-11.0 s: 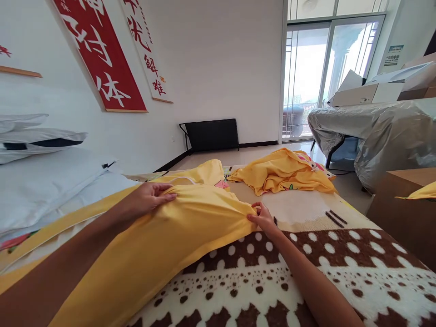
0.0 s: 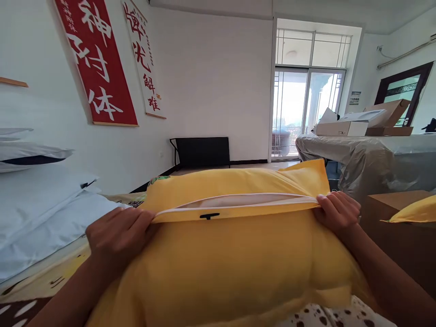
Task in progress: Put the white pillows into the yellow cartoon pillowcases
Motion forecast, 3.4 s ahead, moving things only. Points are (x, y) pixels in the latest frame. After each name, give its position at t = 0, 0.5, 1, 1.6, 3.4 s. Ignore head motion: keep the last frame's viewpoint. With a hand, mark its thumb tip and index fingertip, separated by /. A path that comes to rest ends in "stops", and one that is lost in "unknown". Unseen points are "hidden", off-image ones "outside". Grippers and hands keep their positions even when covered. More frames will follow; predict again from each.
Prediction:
yellow cartoon pillowcase: (235, 245) (244, 259) (240, 271) (240, 267) (221, 289)
left hand: (158, 219)/(151, 230) (186, 319)/outside (152, 294)/(140, 254) (243, 235)/(221, 233) unknown
right hand: (307, 202)/(315, 208) (315, 285)/(323, 295) (342, 291)/(330, 271) (247, 230)/(256, 229) (360, 196)/(344, 193)

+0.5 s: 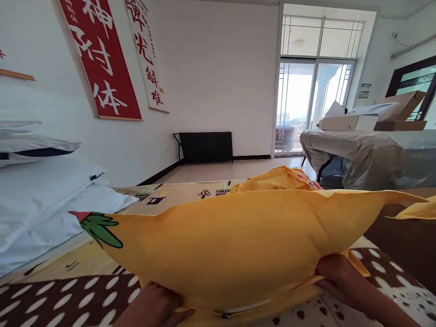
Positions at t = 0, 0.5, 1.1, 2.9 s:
yellow cartoon pillowcase: (245, 250) (241, 261) (241, 257) (222, 277)
left hand: (190, 304)/(176, 315) (156, 279)/(142, 241) (245, 227)/(223, 225) unknown
right hand: (315, 277)/(323, 286) (344, 283)/(332, 263) (248, 222)/(257, 221) (366, 190)/(349, 188)

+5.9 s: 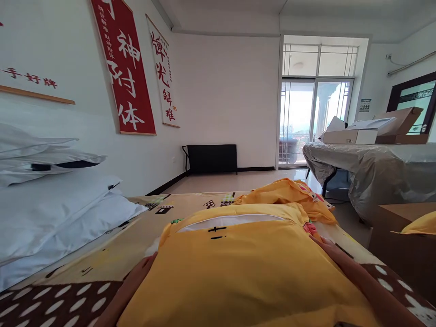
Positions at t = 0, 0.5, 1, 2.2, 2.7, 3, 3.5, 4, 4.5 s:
yellow cartoon pillowcase: (238, 268) (242, 261) (247, 265) (236, 263) (231, 211) (236, 223) (229, 229) (230, 222) (231, 220)
white pillow: (232, 221) (229, 213) (231, 217) (217, 235) (233, 225) (238, 224) (234, 250) (238, 249) (239, 242)

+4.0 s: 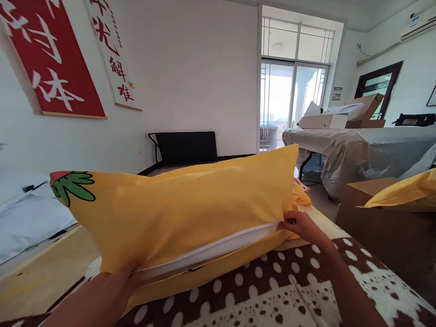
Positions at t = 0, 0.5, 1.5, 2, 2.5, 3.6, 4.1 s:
white pillow: (204, 253) (206, 244) (212, 240) (207, 241) (206, 241) (205, 240) (206, 237)
left hand: (136, 273)/(141, 274) (284, 225)/(286, 226) (279, 237)/(281, 234) (275, 235)/(280, 230) (276, 226)/(279, 229) (278, 226)/(277, 228) (271, 225)/(272, 229)
right hand: (283, 223)/(288, 230) (286, 218)/(287, 224) (281, 220)/(280, 221) (282, 221)/(281, 223) (280, 224)/(281, 226) (280, 222)/(282, 229) (281, 219)/(281, 224)

